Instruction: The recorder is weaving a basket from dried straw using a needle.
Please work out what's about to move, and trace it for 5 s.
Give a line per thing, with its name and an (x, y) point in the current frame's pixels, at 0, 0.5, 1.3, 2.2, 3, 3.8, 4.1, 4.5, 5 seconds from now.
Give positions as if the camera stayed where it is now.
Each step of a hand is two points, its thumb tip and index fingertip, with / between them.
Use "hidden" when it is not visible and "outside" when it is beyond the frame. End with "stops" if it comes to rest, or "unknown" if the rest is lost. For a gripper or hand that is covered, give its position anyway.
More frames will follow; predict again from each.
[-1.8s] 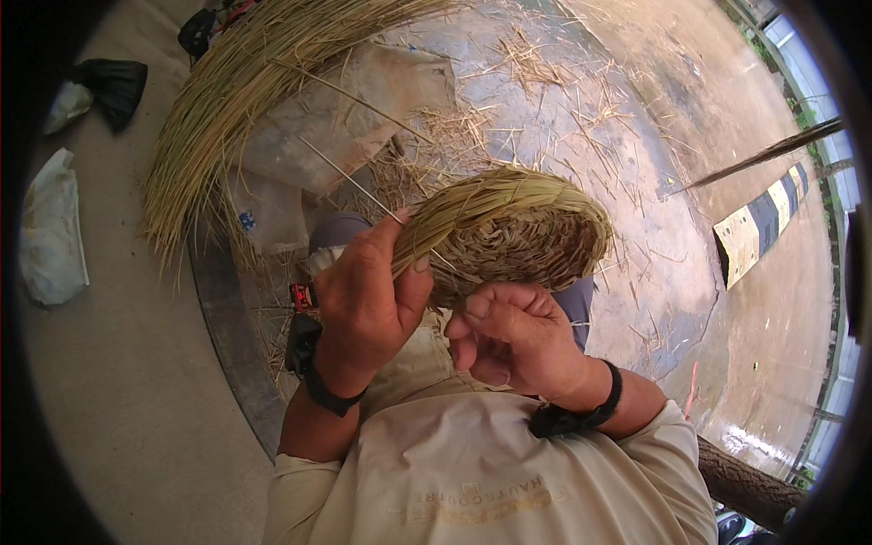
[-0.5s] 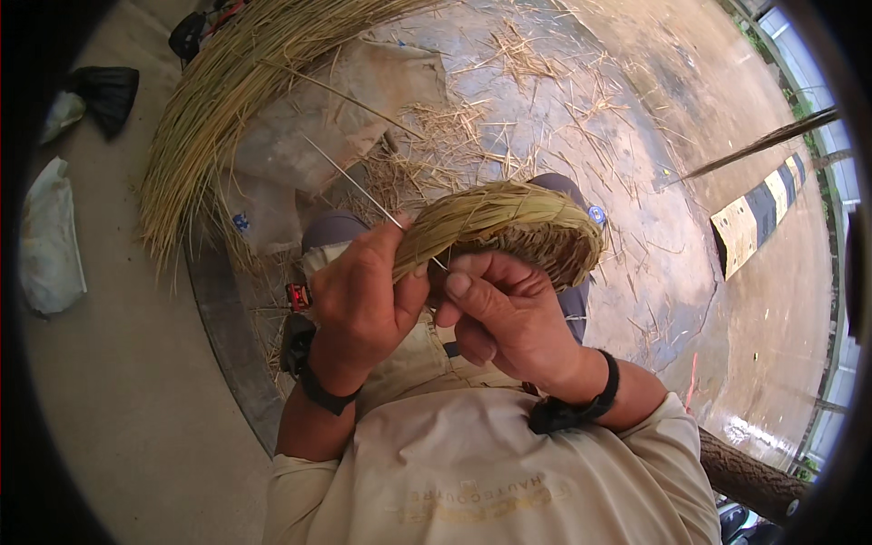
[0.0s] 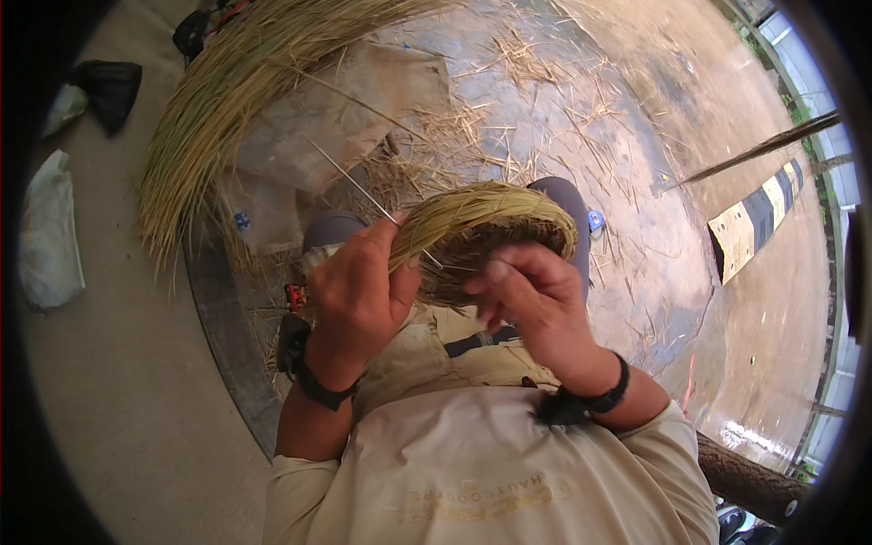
woven straw basket: (484, 234) (476, 261) (446, 317) (404, 337) (407, 336) (408, 345) (405, 310) (387, 287) (407, 273)
long metal needle: (376, 203) (388, 198) (463, 192) (414, 229) hidden hidden (367, 416) (371, 367) (379, 297)
left hand: (408, 251)/(395, 216) (405, 255)/(399, 218) (393, 298)/(400, 264) (364, 295)/(383, 265) (364, 303)/(384, 270) (369, 302)/(368, 271) (356, 302)/(356, 271) (330, 278)/(324, 267) (340, 279)/(332, 263)
right hand: (493, 269)/(480, 272) (628, 202)/(615, 186) (469, 129)/(428, 120) (436, 230)/(414, 215) (420, 240)/(439, 253) (320, 312)/(305, 305) (380, 404)/(362, 395) (484, 260)/(476, 254) (403, 321)/(401, 314)

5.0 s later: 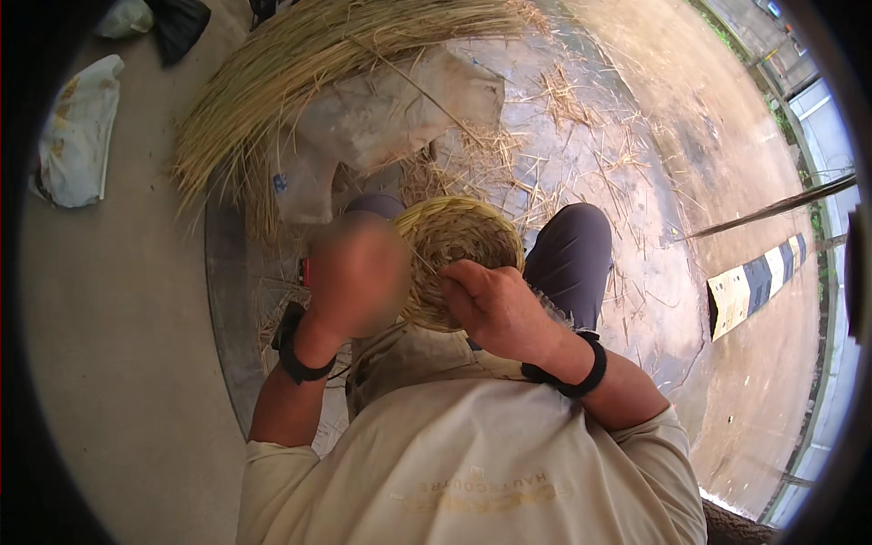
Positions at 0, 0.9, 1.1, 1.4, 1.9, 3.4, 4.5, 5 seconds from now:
woven straw basket: (456, 252) (456, 239) (468, 299) (479, 291) (419, 296) (435, 290) (445, 258) (438, 246)
long metal needle: (431, 266) (400, 206) (447, 235) (464, 156) (554, 237) (402, 378) (412, 275) (395, 249)
left hand: (394, 243)/(388, 228) (409, 253)/(406, 226) (431, 264)/(432, 240) (440, 271)/(443, 244) (378, 264)/(384, 236) (399, 271)/(400, 249) (379, 253)/(372, 237) (377, 250)/(369, 226)
right hand: (449, 291)/(447, 286) (439, 265)/(451, 265) (444, 219)/(459, 217) (459, 165)/(465, 179) (565, 217)/(558, 203) (432, 365)/(392, 347) (429, 306)/(429, 301) (420, 293)/(431, 291)

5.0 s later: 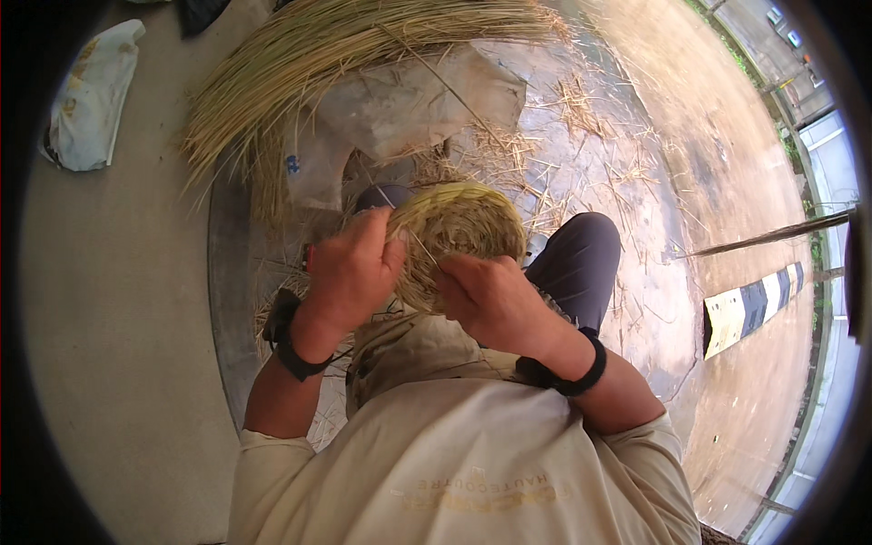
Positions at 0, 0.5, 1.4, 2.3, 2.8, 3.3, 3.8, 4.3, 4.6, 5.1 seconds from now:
woven straw basket: (458, 240) (478, 300) (456, 307) (462, 306) (464, 319) (466, 284) (468, 265) (472, 265) (487, 250) (462, 257)
long metal needle: (416, 238) (460, 261) hidden (561, 280) (508, 301) (443, 325) (453, 272) (449, 274) (438, 240) (423, 218)
left hand: (396, 238)/(390, 214) (439, 268)/(442, 249) (411, 268)/(453, 239) (412, 275)/(414, 252) (438, 275)/(451, 244) (431, 261)/(418, 254) (412, 244)/(407, 230) (416, 249)/(411, 235) (428, 259)/(423, 240) (421, 255)/(421, 229)
right hand: (438, 285)/(449, 284) (448, 217)/(461, 218) (565, 218)/(555, 212) (573, 291)/(565, 289) (427, 258)/(390, 225) (466, 340)/(449, 320) (468, 309)/(475, 305) (467, 307)/(464, 299) (453, 281)/(456, 284) (475, 283)/(476, 275)

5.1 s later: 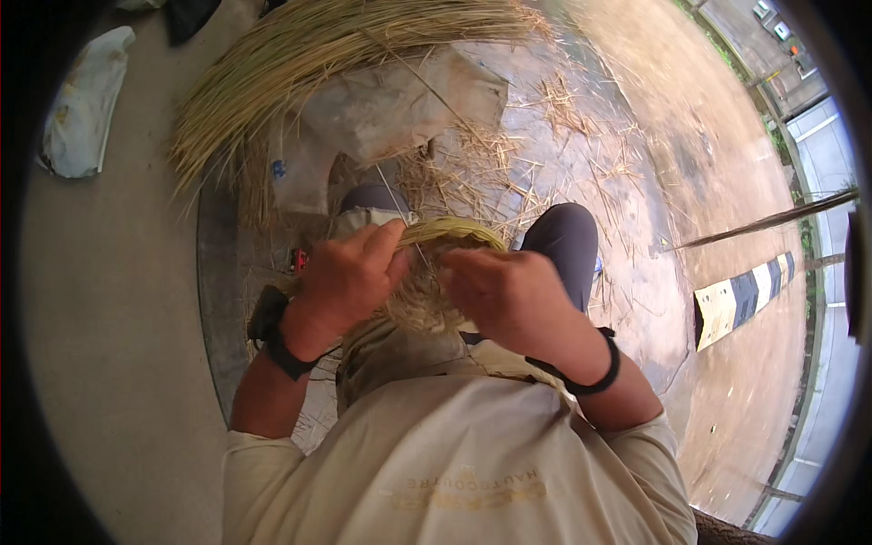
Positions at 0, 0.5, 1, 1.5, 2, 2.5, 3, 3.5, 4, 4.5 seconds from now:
woven straw basket: (443, 252) (467, 291) (432, 303) (433, 303) (452, 302) (445, 278) (445, 267) (453, 260) (445, 255) (468, 289)
long metal needle: (403, 215) (464, 213) (521, 213) (570, 215) (533, 230) (490, 248) (442, 268) (434, 270) (415, 247) (435, 213)
left hand: (402, 252)/(402, 226) (429, 269)/(428, 248) (396, 261)/(404, 236) (396, 267)/(400, 238) (414, 263)/(413, 247) (412, 258)/(401, 244) (394, 243)/(388, 230) (397, 248)/(394, 231) (393, 245)/(389, 220) (430, 266)/(429, 240)
right hand: (455, 277)/(456, 268) (448, 177)/(446, 183) (578, 214)/(565, 209) (568, 232)/(571, 227) (562, 153)/(537, 150) (432, 349)/(409, 327) (458, 296)/(455, 289) (450, 296)/(446, 299) (442, 301)/(449, 306) (466, 220)/(476, 220)

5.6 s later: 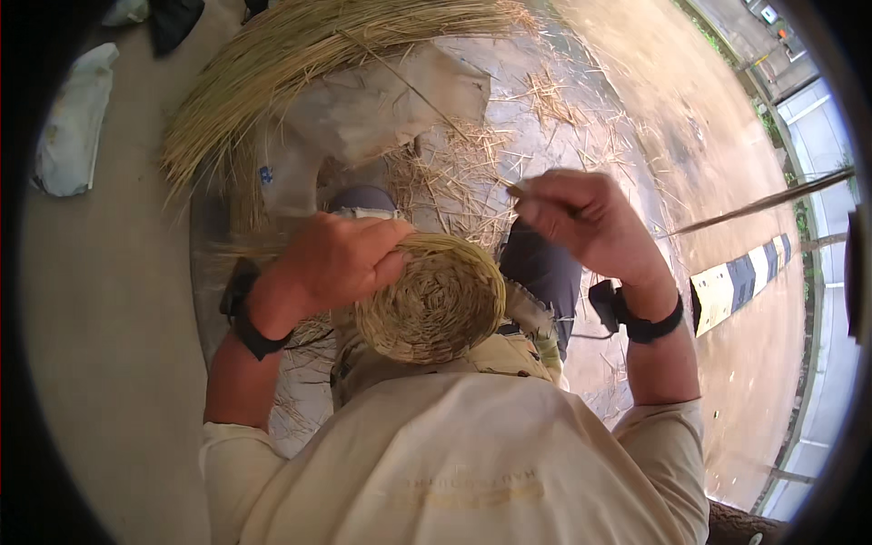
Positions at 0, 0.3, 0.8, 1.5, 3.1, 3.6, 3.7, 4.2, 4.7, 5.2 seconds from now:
woven straw basket: (431, 298) (437, 302) (450, 301) (442, 289) (454, 268) (459, 295) (459, 294) (428, 305) (439, 309) (446, 308)
long metal needle: (515, 189) (564, 192) (518, 228) (438, 290) (404, 216) (445, 226) (451, 155) (489, 159) (523, 163) (552, 168)
left hand: (397, 256)/(401, 235) (407, 257)/(407, 237) (405, 263)/(407, 244) (415, 251)/(402, 239) (401, 254)/(401, 227) (428, 270)/(425, 249) (428, 269)/(431, 246) (393, 258)/(402, 236) (418, 260)/(407, 247) (405, 267)/(403, 246)
right hand: (526, 217)/(516, 201) (554, 202)/(559, 194) (558, 167)/(534, 165) (475, 317)/(462, 296) (434, 274)/(443, 278) (433, 195)/(440, 203) (446, 165)/(444, 181) (580, 150)/(551, 145) (526, 226)/(531, 202) (535, 193)/(525, 185)

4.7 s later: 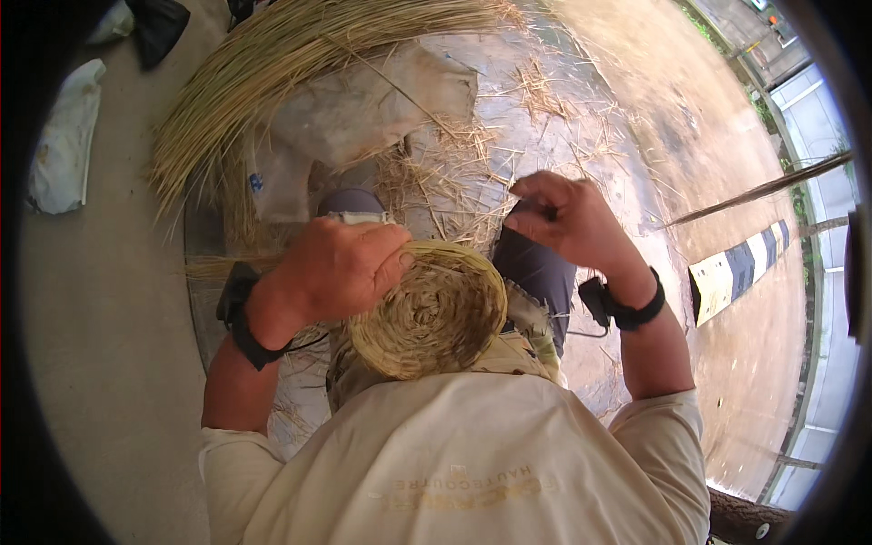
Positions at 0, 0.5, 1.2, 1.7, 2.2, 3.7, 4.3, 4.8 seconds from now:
woven straw basket: (428, 309) (435, 308) (434, 279) (426, 271) (430, 267) (436, 236) (424, 228) (449, 219)
long metal needle: (508, 159) (539, 163) (377, 316) (431, 254) (416, 274) (369, 200) (359, 190) (380, 191)
left hand: (405, 261)/(393, 248) (393, 268)/(390, 247) (387, 262)/(380, 249) (369, 243)/(364, 230) (371, 244)/(366, 230) (378, 232)/(373, 212) (370, 216)/(361, 198) (395, 216)/(386, 200)
right hand: (515, 223)/(519, 197) (523, 189)/(513, 181) (420, 335)/(413, 324) (468, 293)/(456, 278) (442, 306)/(447, 303) (400, 254)/(406, 237) (449, 285)/(452, 291) (403, 247)/(414, 234)

